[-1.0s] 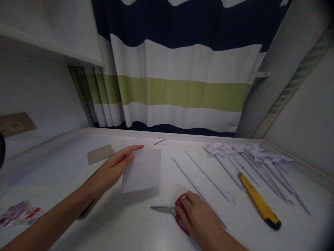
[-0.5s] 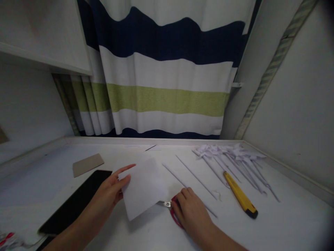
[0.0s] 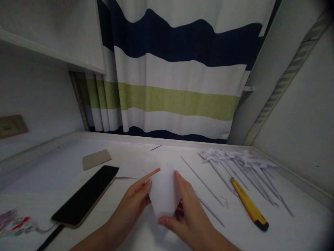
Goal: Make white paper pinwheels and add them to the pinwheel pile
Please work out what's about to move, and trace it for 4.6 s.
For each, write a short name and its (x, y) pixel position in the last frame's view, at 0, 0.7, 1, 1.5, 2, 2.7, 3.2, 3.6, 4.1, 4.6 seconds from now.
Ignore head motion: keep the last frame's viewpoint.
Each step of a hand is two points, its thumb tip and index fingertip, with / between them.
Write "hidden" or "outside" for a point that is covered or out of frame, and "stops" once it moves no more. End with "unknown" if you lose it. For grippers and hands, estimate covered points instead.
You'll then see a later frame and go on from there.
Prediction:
white paper square: (164, 193) (167, 205) (163, 208) (170, 192) (165, 194) (166, 194) (165, 193) (178, 223) (178, 224) (178, 227)
left hand: (154, 178)/(161, 170) (164, 197)/(166, 198) (162, 200)/(164, 194) (164, 202)/(169, 198) (162, 196)/(171, 203) (160, 196)/(170, 203) (163, 200)/(173, 208) (171, 218)/(172, 248) (173, 234)/(172, 247) (173, 240)/(174, 250)
right hand: (164, 220)/(177, 176) (164, 216)/(169, 189) (165, 212)/(172, 185) (183, 196)/(181, 181) (175, 211)/(164, 201) (173, 217)/(163, 205) (176, 214)/(166, 198) (171, 204)/(172, 208) (171, 203)/(171, 205) (176, 194)/(177, 206)

